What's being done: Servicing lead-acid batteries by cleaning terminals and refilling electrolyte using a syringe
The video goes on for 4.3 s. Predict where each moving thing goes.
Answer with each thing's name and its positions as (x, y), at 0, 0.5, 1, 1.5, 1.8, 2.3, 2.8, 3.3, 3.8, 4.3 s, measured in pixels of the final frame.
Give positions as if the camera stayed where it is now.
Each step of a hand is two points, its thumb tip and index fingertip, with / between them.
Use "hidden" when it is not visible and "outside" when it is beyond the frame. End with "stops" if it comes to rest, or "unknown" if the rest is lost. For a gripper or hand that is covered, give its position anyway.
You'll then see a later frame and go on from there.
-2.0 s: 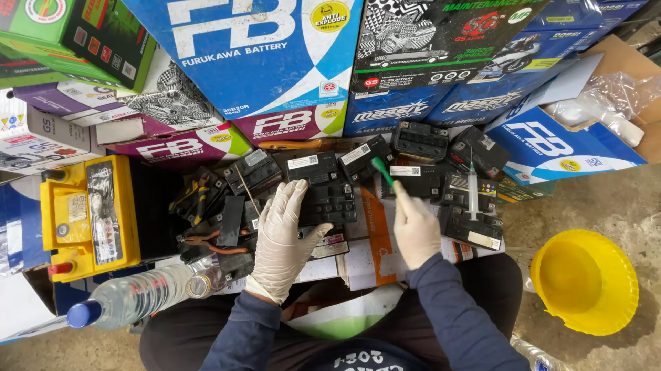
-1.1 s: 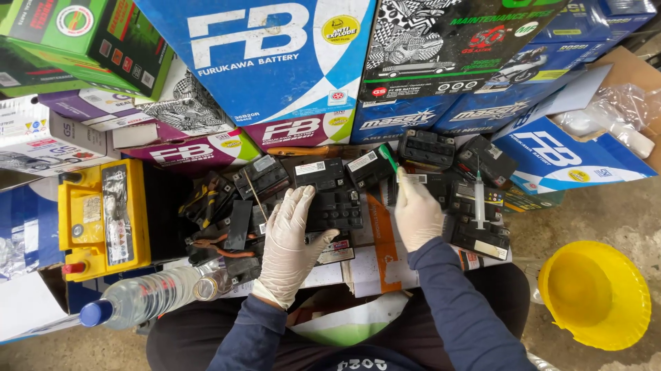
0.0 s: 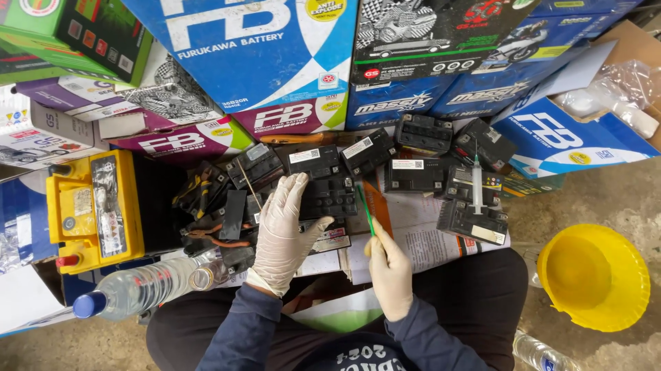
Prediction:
green toothbrush: (368, 214) (365, 215) (363, 224) (368, 223) (365, 211) (338, 206) (339, 224) (342, 226) (353, 227) (342, 247)
small black motorcycle battery: (327, 199) (329, 200) (328, 199) (326, 197) (328, 197) (310, 205) (301, 215) (309, 228) (307, 227) (283, 212)
left hand: (330, 218)/(304, 177) (330, 218)/(306, 178) (327, 218)/(304, 178) (335, 231)/(307, 166) (337, 224)/(338, 171) (316, 228)/(303, 180) (318, 239)/(294, 187) (328, 254)/(300, 198) (316, 259)/(286, 199) (257, 211)/(268, 197)
right hand: (377, 244)/(375, 220) (371, 245)/(371, 224) (369, 254)/(370, 233) (376, 255)/(375, 232) (374, 241)/(372, 219) (354, 238)/(349, 215) (363, 261)/(358, 235) (371, 262)/(367, 237) (385, 261)/(381, 237) (365, 277)/(360, 255)

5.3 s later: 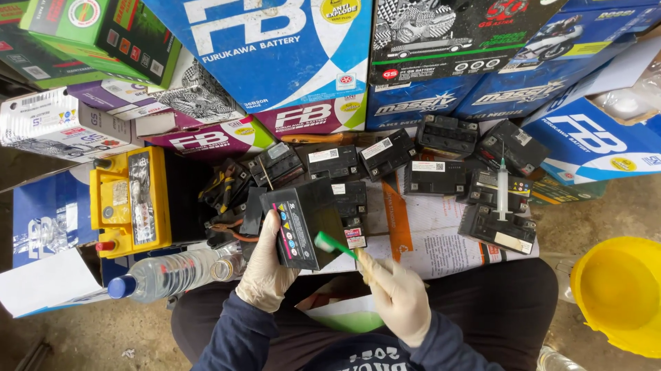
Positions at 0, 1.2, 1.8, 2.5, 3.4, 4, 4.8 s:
green toothbrush: (341, 248) (332, 252) (353, 235) (347, 225) (355, 214) (397, 152) (398, 159)
small black motorcycle battery: (306, 222) (313, 206) (312, 204) (315, 208) (322, 214) (342, 195) (342, 195)
left hand: (273, 212)/(302, 203) (299, 194)/(301, 190) (295, 193)/(300, 189) (305, 197)/(302, 188) (340, 236)/(311, 191) (351, 225)/(345, 173) (347, 228)/(320, 154)
right hand: (376, 271)/(364, 253) (358, 271)/(351, 253) (377, 262)/(374, 245) (371, 248)/(367, 232) (379, 242)/(369, 218) (420, 169)/(410, 157) (418, 171)/(412, 157)

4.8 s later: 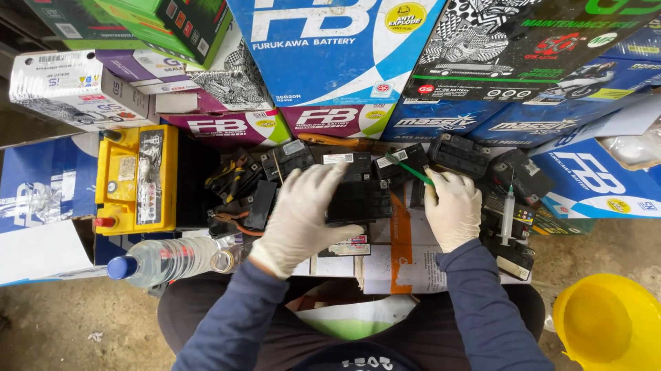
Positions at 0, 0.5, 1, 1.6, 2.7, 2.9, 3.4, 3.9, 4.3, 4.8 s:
screwdriver with black and orange handle: (281, 177) (284, 199) (288, 200) (358, 253) (394, 238) (388, 237) (390, 241) (392, 243) (390, 243) (373, 249)
left hand: (361, 235)/(345, 158) (307, 243)/(295, 214) (309, 234)/(297, 216) (372, 319)/(366, 286) (334, 226)/(318, 193) (332, 222)/(324, 194) (335, 224)/(331, 203) (334, 223)/(329, 201) (330, 214)/(328, 201) (292, 221)/(290, 206)
right hand: (431, 187)/(427, 173) (419, 221)/(413, 200) (423, 280)/(421, 262) (373, 285)/(359, 259) (415, 259)/(402, 235) (408, 259)/(394, 233) (412, 260)/(400, 237) (410, 262)/(400, 241) (409, 260)/(398, 241) (394, 266)/(386, 247)

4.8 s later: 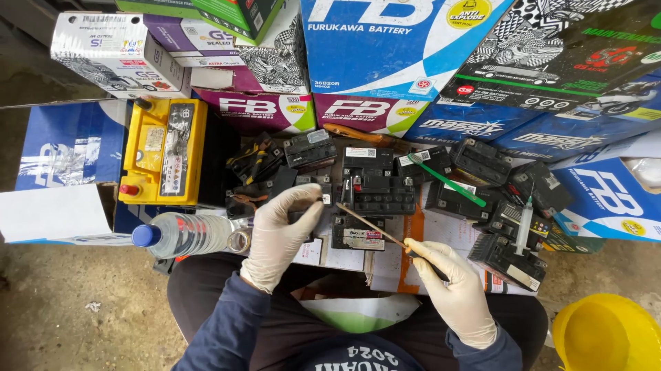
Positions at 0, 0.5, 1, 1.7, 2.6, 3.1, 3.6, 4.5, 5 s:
screwdriver with black and orange handle: (398, 242) (408, 239) (407, 236) (417, 234) (432, 228) (435, 231) (425, 231) (400, 234) (410, 233)
left hand: (319, 206)/(320, 191) (301, 192)/(311, 176) (292, 190)/(306, 173) (291, 193)/(301, 172) (367, 211)/(369, 193) (366, 212)/(368, 194) (367, 211)/(365, 190) (325, 202)/(325, 183) (287, 194)/(294, 173)
right hand: (417, 262)/(411, 242) (428, 262)/(423, 241) (426, 258)/(421, 236) (436, 258)/(435, 237) (454, 252)/(443, 225) (457, 249)/(449, 227) (448, 245)/(435, 230) (423, 251)/(416, 231) (433, 253)/(428, 233)

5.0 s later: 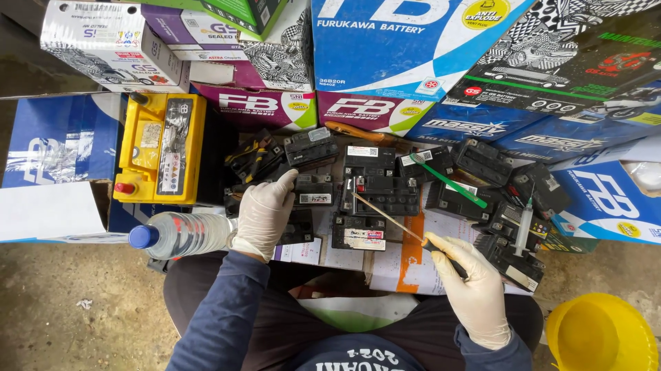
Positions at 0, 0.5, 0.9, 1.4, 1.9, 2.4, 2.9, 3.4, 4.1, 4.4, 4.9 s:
screwdriver with black and orange handle: (413, 235) (415, 235) (416, 235) (418, 234) (436, 232) (447, 236) (448, 232) (449, 235) (435, 234) (431, 237) (421, 238)
left hand: (287, 193)/(295, 172) (285, 191)/(298, 171) (287, 194)/(300, 171) (286, 193)/(302, 166) (293, 191)/(297, 160) (374, 215)/(380, 185) (374, 214)/(383, 193) (372, 216)/(382, 194) (378, 210)/(382, 192) (379, 204)/(380, 195) (347, 207)/(347, 200)
right hand: (437, 255)/(432, 236) (438, 255)/(433, 235) (439, 256)/(435, 236) (441, 256)/(437, 236) (458, 253)/(456, 236) (466, 257)/(459, 233) (461, 256)/(454, 229) (468, 254)/(459, 233) (460, 249)/(446, 235) (456, 253)/(443, 237) (445, 256)/(435, 237)

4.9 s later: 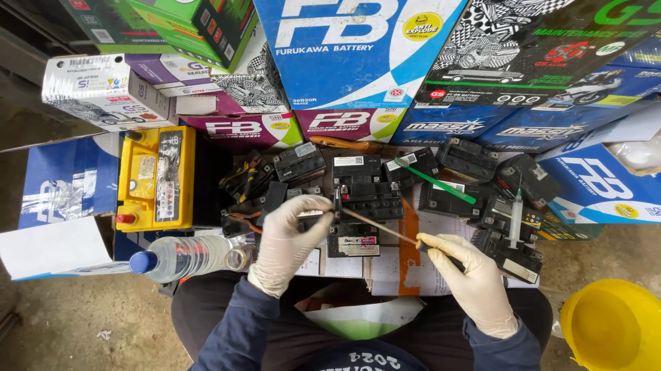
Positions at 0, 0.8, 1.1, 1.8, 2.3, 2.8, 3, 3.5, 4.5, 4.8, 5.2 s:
screwdriver with black and orange handle: (406, 238) (413, 234) (413, 232) (442, 226) (448, 225) (453, 217) (450, 221) (432, 226) (415, 231) stops
left hand: (330, 215)/(329, 208) (293, 209)/(302, 184) (292, 210)/(302, 183) (369, 224)/(367, 191) (364, 221)/(372, 196) (362, 220)/(374, 199) (363, 220)/(373, 199) (365, 223)/(365, 202) (280, 206)/(290, 182) stops
right hand: (431, 253)/(419, 235) (435, 251)/(429, 233) (435, 252)/(431, 230) (466, 238)/(478, 215) (474, 235)/(489, 210) (491, 218)/(496, 205) (488, 225)/(491, 215) (470, 233)/(469, 222) (455, 238)/(456, 225) stops

